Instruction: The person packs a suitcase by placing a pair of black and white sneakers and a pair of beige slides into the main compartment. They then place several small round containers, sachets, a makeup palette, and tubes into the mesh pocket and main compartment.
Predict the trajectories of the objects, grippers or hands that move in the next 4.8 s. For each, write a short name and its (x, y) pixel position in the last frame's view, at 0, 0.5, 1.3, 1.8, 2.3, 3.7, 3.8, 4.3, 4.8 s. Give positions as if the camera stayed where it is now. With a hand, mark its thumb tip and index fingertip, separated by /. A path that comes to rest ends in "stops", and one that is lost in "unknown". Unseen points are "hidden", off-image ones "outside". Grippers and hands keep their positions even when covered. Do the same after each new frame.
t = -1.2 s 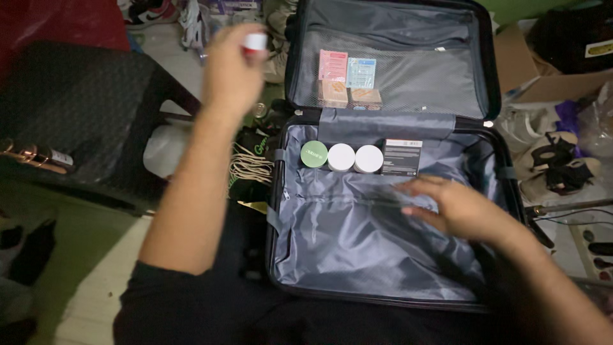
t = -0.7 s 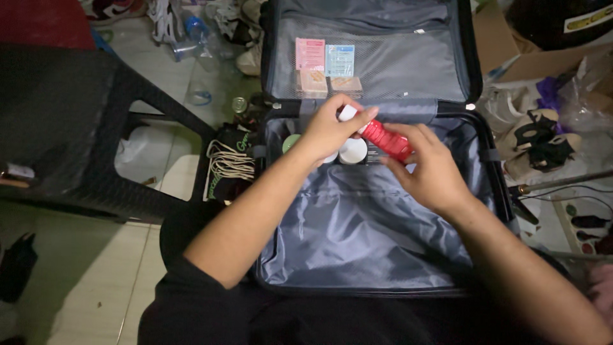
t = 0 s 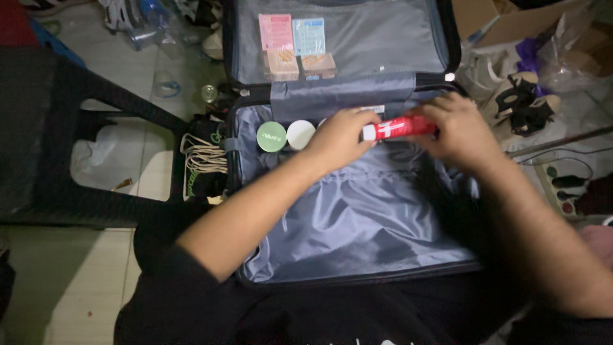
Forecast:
red tube with white cap: (400, 127) (409, 125) (414, 126) (396, 129) (402, 136) stops
shiny rose-gold cosmetic bottle: outside outside outside outside outside (378, 127) (373, 127) (374, 129) (395, 109)
left hand: (372, 142)/(376, 126) (388, 137)/(387, 131) (402, 150)/(391, 130) (273, 134)/(276, 112) outside (368, 138)/(372, 114) (364, 141)/(369, 119) (350, 140)/(351, 123) (340, 130)/(344, 123)
right hand: (410, 140)/(412, 114) (443, 131)/(435, 111) (444, 126)/(438, 111) (425, 128)/(425, 119) (428, 132)/(428, 123) (382, 146)/(372, 115) (381, 147)/(374, 121) (378, 146)/(378, 113) (406, 121)/(399, 99)

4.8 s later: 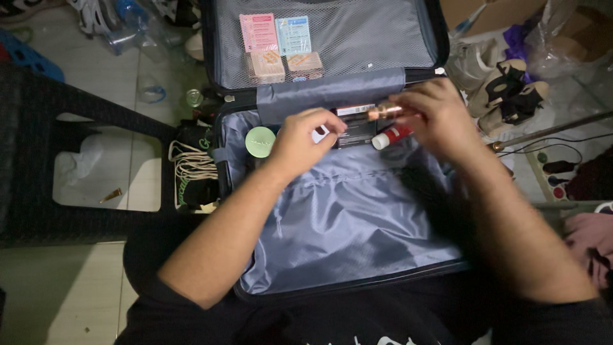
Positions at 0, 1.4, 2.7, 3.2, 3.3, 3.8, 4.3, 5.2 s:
bundle of cream cord: (193, 162) (193, 162) (193, 162) (193, 162) (193, 162) (193, 162) (170, 180) (262, 144)
open black suitcase with gray lining: (343, 160) (343, 160) (353, 149) (358, 150) (359, 150) (363, 151) (359, 154) (351, 160)
left hand: (336, 133)/(339, 127) (230, 115)/(202, 91) (197, 85)/(202, 72) (160, 122)/(155, 110) (174, 142)/(171, 128) (206, 187)/(207, 159) (221, 174)/(214, 171) (273, 96)/(283, 103)
right hand: (402, 122)/(395, 100) (452, 113)/(467, 84) (460, 120)/(460, 109) unknown

